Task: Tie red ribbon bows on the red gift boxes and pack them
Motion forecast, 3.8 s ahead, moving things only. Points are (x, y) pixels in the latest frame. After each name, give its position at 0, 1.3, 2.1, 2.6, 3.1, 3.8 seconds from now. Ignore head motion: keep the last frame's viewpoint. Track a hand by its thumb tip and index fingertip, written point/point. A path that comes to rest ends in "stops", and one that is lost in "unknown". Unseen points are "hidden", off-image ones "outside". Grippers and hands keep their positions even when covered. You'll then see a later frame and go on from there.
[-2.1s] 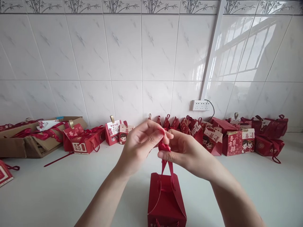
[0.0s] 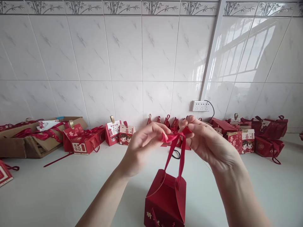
red gift box with petal flaps: (165, 201) (165, 208) (171, 214) (160, 197) (161, 194) outside
red satin ribbon: (178, 137) (173, 149) (173, 146) (168, 159) (163, 177) (167, 211)
left hand: (165, 136)/(166, 141) (176, 135)/(176, 140) (169, 130)/(171, 131) (133, 140)/(131, 141) (124, 168)/(122, 165) (151, 215)/(135, 226)
right hand: (186, 125)/(190, 123) (209, 121)/(196, 131) (197, 121)/(196, 136) (210, 160)/(213, 173) (224, 208)/(231, 219) (181, 209)/(186, 219)

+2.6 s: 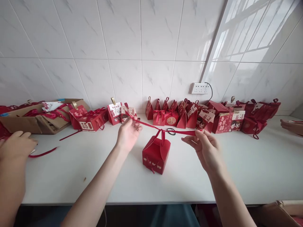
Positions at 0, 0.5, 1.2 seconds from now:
red gift box with petal flaps: (156, 155) (157, 157) (159, 178)
red satin ribbon: (163, 131) (159, 146) (161, 163)
left hand: (134, 117)/(132, 117) (127, 140)/(125, 138) (149, 165)/(138, 172)
right hand: (196, 129)/(197, 139) (201, 162)/(205, 168) (170, 162)/(173, 168)

